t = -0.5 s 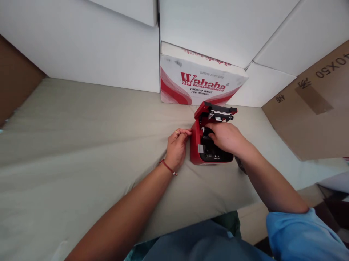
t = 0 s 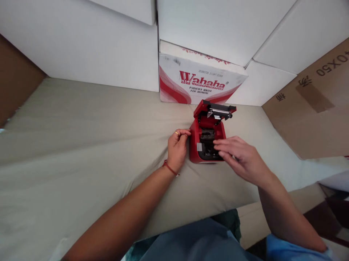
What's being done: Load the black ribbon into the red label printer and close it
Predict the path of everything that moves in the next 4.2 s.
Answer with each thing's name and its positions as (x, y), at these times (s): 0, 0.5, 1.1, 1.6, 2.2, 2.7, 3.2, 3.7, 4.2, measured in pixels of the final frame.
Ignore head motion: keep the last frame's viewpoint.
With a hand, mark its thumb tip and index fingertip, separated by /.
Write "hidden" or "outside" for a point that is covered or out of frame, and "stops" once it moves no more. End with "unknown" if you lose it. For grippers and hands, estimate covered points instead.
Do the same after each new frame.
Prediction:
left hand: (187, 133)/(190, 135) (215, 164)/(220, 159) (212, 160)/(216, 161) (210, 162)/(218, 164) (196, 145)/(209, 139) (198, 144)/(196, 129) (200, 147)/(192, 118) (201, 149)/(196, 121) (198, 147)/(195, 120)
right hand: (221, 153)/(212, 148) (223, 166)/(214, 159) (246, 101)/(227, 102) (236, 140)/(222, 138) (233, 144)/(220, 141) (237, 162)/(218, 154) (228, 172)/(217, 157) (213, 179)/(203, 159) (215, 136)/(210, 133)

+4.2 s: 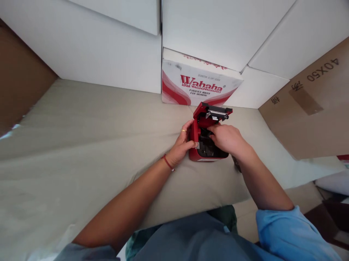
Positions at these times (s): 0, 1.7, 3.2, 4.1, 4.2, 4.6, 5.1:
black ribbon roll: (237, 164) (245, 155) (209, 137) (211, 136) (210, 136) hidden hidden
black ribbon roll: (207, 133) (226, 139) stops
left hand: (197, 145)/(194, 120) (196, 143)/(195, 121) (201, 142)/(194, 121) (214, 159)/(221, 154) (216, 161)/(221, 152) (214, 160)/(223, 155) (211, 162)/(224, 151)
right hand: (213, 135)/(208, 133) (248, 160)/(240, 152) (219, 162)/(211, 158) (239, 113)/(227, 107) (243, 113)/(231, 104) (233, 137)/(218, 135) (221, 149)/(214, 138)

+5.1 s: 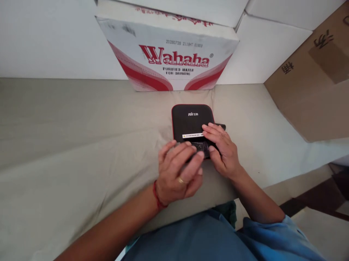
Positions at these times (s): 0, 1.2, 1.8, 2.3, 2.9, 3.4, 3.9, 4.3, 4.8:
black ribbon roll: hidden hidden (189, 132) (193, 128) (251, 140) (236, 139) stops
black ribbon roll: (222, 128) (222, 128) (222, 128) (222, 128) (222, 128) (222, 128) (251, 146) (197, 123) (191, 131)
left hand: (194, 167)/(207, 155) (180, 142)/(169, 111) (179, 143)/(169, 112) (179, 144)/(173, 114) stops
right hand: (209, 147)/(198, 134) (212, 161)/(196, 156) (213, 149)/(198, 144) (199, 126)/(195, 125) (255, 138)/(255, 135) (215, 131)/(209, 124) (248, 159)/(242, 143) (197, 127)/(190, 120) (199, 140)/(189, 136)

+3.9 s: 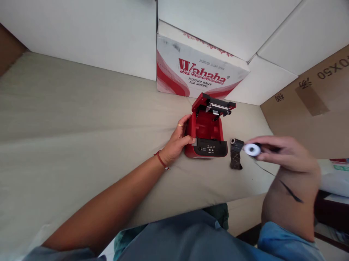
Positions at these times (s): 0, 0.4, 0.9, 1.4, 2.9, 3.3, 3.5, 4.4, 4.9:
black ribbon roll: (255, 150) (209, 128) (206, 132) stops
left hand: (194, 141)/(192, 116) (194, 140)/(192, 115) (195, 141)/(192, 115) (197, 137)/(193, 117) (210, 154)/(194, 121) (197, 146)/(194, 122) (196, 141)/(193, 121) stops
right hand: (254, 159)/(247, 148) (209, 130)/(203, 124) (215, 140)/(206, 136) (215, 165)/(212, 149) (215, 147)/(217, 137) (213, 149)/(218, 137) (212, 148)/(217, 137) (218, 151)/(215, 143) (218, 155)/(213, 147)

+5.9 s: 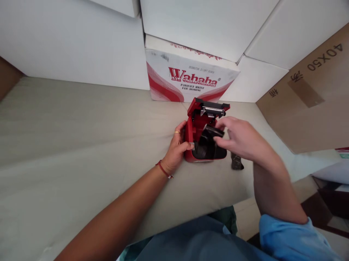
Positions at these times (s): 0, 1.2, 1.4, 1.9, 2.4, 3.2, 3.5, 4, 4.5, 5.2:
black ribbon roll: (237, 159) (241, 147) (213, 135) (205, 130) (201, 136) stops
black ribbon roll: (213, 133) (225, 140) stops
left hand: (193, 146)/(187, 122) (192, 145)/(188, 121) (192, 145)/(188, 122) (193, 145)/(189, 121) (194, 144)/(188, 121) (202, 153)/(189, 123) (205, 153)/(189, 125) (204, 153)/(189, 124) (210, 159)/(223, 158) (211, 163)/(220, 157)
right hand: (218, 138)/(216, 132) (242, 153)/(235, 141) (214, 137)/(206, 130) (204, 130)/(196, 125) (214, 160)/(204, 156) (223, 161)/(216, 157) (220, 164)/(212, 159) (237, 102)/(227, 95) (228, 115)/(222, 112) (223, 145)/(214, 141)

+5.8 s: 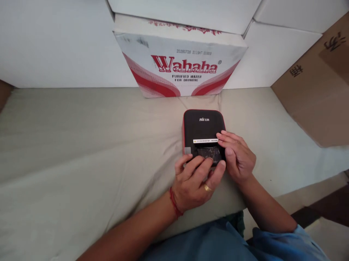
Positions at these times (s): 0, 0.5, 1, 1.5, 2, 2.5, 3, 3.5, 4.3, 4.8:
black ribbon roll: (201, 136) (201, 136) (201, 136) (201, 136) (204, 134) (255, 138) (243, 145) (243, 145) (243, 145) hidden
black ribbon roll: (230, 138) (230, 138) (230, 138) (230, 138) (230, 138) (230, 138) (230, 138) (295, 171) (205, 127) (198, 135)
left hand: (210, 172)/(223, 166) (189, 150)/(179, 119) (190, 149)/(178, 117) (191, 149)/(182, 120) (192, 148)/(185, 120) stops
right hand: (227, 150)/(216, 142) (230, 169)/(212, 158) (220, 172)/(210, 158) (213, 134)/(206, 134) (208, 131)/(203, 127) (254, 146)/(250, 135) (237, 133)/(234, 127) (230, 144)/(224, 132) (211, 130)/(202, 123) (209, 155)/(199, 145)

